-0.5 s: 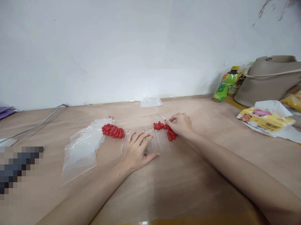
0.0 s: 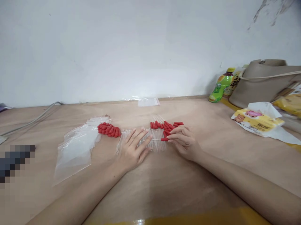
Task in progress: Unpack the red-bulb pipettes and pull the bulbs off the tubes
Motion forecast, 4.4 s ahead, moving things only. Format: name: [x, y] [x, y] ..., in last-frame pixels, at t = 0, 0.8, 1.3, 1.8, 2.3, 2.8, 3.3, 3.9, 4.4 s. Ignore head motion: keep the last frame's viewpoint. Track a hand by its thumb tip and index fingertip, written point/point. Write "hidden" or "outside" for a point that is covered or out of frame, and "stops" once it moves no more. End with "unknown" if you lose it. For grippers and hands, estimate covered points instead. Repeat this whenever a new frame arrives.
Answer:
red rubber bulb: [164, 139] hidden hidden hidden [177, 126] [185, 118] [177, 124] stops
clear pipette tube: [155, 139] [156, 151] [156, 154] [155, 153] [135, 132] [135, 136] hidden hidden hidden
clear pipette tube: hidden hidden hidden hidden hidden hidden hidden [163, 119] [163, 106]
left hand: [149, 147]/[152, 137] [152, 154]/[155, 152] [150, 157]/[154, 156] [149, 157]/[153, 156] [131, 137]/[133, 134] [136, 138]/[137, 136] [145, 147]/[141, 137] [139, 141]/[140, 136] [139, 141]/[141, 135]
right hand: [171, 140]/[168, 139] [161, 152]/[159, 150] [164, 155]/[160, 154] [166, 154]/[161, 153] [181, 129]/[178, 125] [185, 120]/[186, 118] [180, 121]/[180, 121] [167, 118]/[171, 120] [165, 110]/[167, 116]

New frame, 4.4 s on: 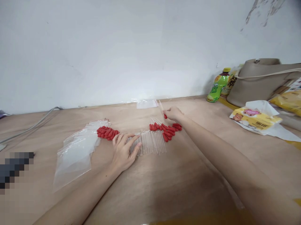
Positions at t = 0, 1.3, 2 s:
red rubber bulb: [166, 116] hidden [177, 125]
clear pipette tube: [161, 108] [156, 156] [146, 140]
left hand: [139, 143]/[140, 137] [151, 159]/[154, 157] [137, 145]/[144, 138]
right hand: [163, 111]/[166, 117] [164, 157]/[159, 155] [180, 130]/[175, 125]

